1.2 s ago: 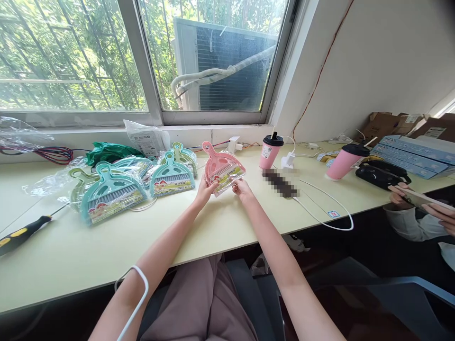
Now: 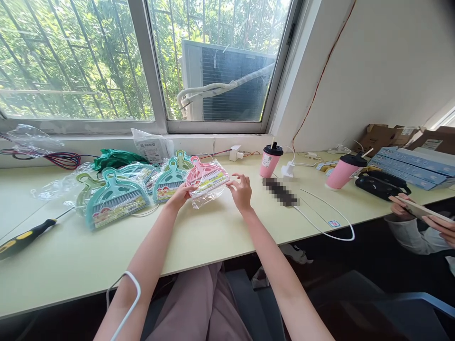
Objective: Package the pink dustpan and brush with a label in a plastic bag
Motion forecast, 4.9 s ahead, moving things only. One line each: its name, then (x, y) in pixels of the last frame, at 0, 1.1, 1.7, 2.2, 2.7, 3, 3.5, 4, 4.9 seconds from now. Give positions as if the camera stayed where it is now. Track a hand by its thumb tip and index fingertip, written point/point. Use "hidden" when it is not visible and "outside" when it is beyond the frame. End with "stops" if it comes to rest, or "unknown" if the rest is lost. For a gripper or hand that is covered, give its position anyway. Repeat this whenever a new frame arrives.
bagged pink dustpan and brush set: (207, 179) (206, 181) (217, 181) (215, 187) (223, 178) stops
left hand: (198, 188)/(196, 184) (197, 189)/(191, 187) (211, 194)/(212, 185) (208, 199)/(207, 187) (214, 187)/(211, 181) (208, 183)/(207, 183) (210, 183)/(208, 180) unknown
right hand: (229, 184)/(226, 185) (229, 184)/(226, 186) (234, 179)/(234, 179) (226, 190)/(228, 185) (234, 186)/(236, 184) (230, 186)/(231, 185) (229, 183)/(232, 182) (228, 186)/(233, 179) unknown

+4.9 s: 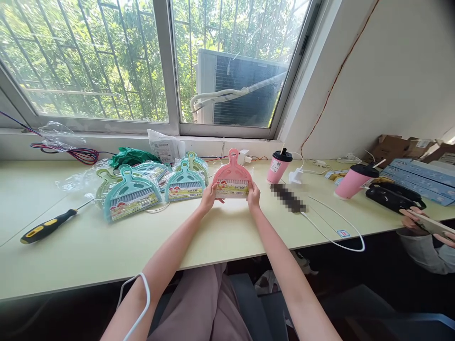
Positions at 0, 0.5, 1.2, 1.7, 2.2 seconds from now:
bagged pink dustpan and brush set: (232, 179) (220, 188) (187, 195) (180, 199) (180, 199)
left hand: (218, 181)/(222, 183) (205, 175)/(208, 177) (181, 170)/(180, 166) (209, 184)/(212, 185) (245, 218)/(245, 222)

